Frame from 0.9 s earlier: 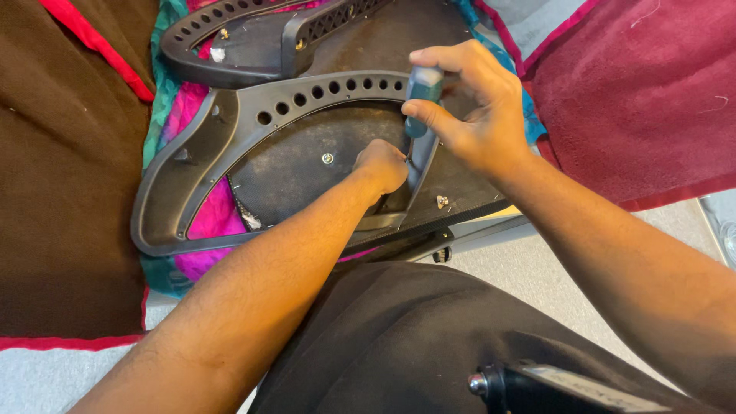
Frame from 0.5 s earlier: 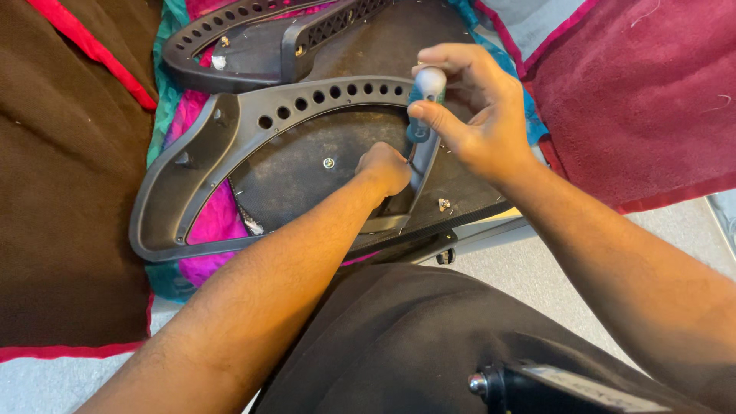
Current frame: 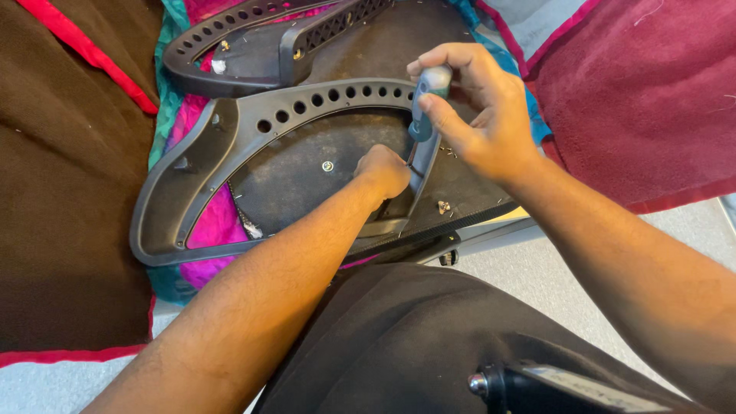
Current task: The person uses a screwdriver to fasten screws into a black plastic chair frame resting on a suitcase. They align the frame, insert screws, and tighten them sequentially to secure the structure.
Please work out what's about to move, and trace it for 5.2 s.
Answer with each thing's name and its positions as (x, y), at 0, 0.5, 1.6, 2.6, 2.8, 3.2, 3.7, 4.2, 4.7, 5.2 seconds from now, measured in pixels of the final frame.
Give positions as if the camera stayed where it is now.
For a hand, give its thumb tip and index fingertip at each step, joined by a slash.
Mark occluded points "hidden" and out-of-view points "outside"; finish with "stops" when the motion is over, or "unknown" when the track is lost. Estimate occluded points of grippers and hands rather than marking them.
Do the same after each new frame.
teal and grey screwdriver: (424, 116) (427, 117) (423, 114) (429, 109) (432, 111) (438, 109) (438, 102) (439, 106) (439, 103) (447, 102)
right hand: (423, 105)/(431, 64) (420, 105)/(422, 67) (426, 97)/(425, 54) (435, 93)/(430, 56) (430, 96)/(433, 54) (425, 95)/(440, 46) (438, 87)/(444, 45) (439, 96)/(446, 46) (433, 96)/(445, 40) (450, 91)/(460, 40)

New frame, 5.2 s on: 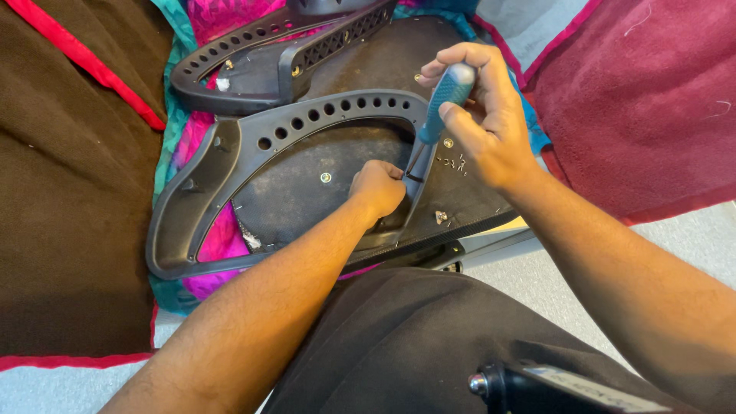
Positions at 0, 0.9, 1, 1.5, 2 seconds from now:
teal and grey screwdriver: (436, 120) (444, 116) (446, 116) (572, 102) (566, 152)
left hand: (397, 187)/(400, 176) (404, 178)/(403, 170) (404, 178)/(402, 172) (430, 165)/(424, 161) (449, 169)/(450, 164)
right hand: (438, 109)/(445, 61) (459, 104)/(468, 61) (461, 103)/(473, 62) (596, 82)/(652, 47) (566, 119)/(593, 83)

